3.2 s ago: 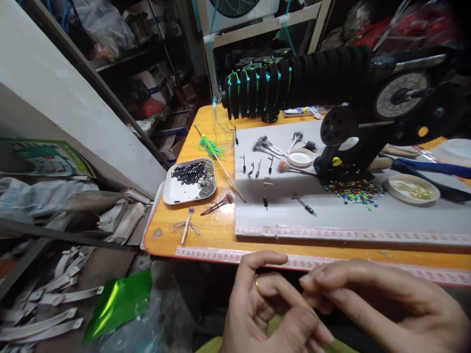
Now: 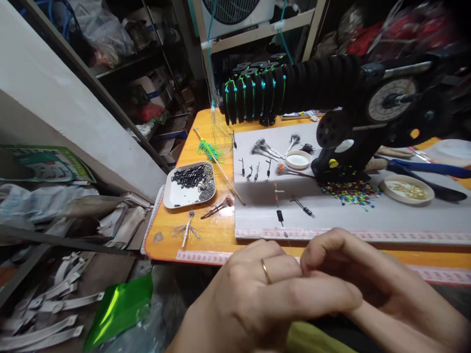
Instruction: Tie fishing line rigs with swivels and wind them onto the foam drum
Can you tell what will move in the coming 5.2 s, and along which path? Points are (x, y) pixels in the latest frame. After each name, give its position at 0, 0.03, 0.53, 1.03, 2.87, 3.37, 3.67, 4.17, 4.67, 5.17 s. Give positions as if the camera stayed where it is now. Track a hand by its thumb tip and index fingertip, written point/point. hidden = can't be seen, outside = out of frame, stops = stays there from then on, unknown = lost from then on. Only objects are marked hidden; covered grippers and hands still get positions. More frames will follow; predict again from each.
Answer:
fishing line rig with swivel, beads and black sinker: (280, 216) (280, 215) (287, 212) (289, 215) (276, 206) (277, 202) (269, 201) (272, 205) (275, 207) (269, 215)
left hand: (312, 316)/(360, 298) (309, 306)/(358, 293) (282, 256)/(281, 237) (313, 254)/(345, 238) (307, 250)/(308, 252) (302, 244)/(300, 251) (299, 235)/(305, 236) (288, 238)/(297, 246) (291, 240)/(298, 245) (287, 252)/(295, 247)

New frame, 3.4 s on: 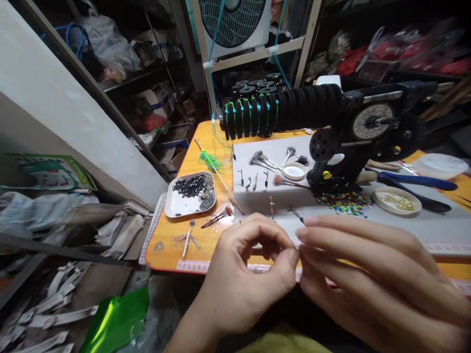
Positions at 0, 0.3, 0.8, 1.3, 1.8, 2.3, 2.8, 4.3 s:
fishing line rig with swivel, beads and black sinker: (273, 214) (266, 213) (269, 216) (272, 219) (267, 226) (265, 225) (271, 227) (276, 218)
left hand: (297, 254)/(294, 260) (294, 246)/(298, 246) (284, 248)/(292, 256) (287, 250)/(293, 254) (284, 261)/(291, 256) (281, 258)/(285, 262) (285, 258)/(294, 267) (277, 240)/(281, 247)
right hand: (316, 264)/(303, 270) (311, 251)/(305, 257) (306, 248)/(297, 250) (308, 252)/(297, 248) (307, 255)/(306, 263) (300, 263)/(296, 270) (296, 262)/(302, 280) (296, 255)/(288, 250)

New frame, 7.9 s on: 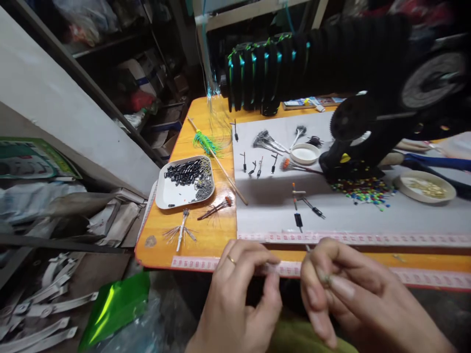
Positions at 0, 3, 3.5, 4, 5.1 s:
fishing line rig with swivel, beads and black sinker: (298, 220) (303, 232) (296, 230) (297, 229) (299, 198)
left hand: (271, 274)/(285, 265) (319, 280)/(360, 310) (307, 274)/(347, 310) (320, 305)/(340, 292) (288, 266)/(302, 286)

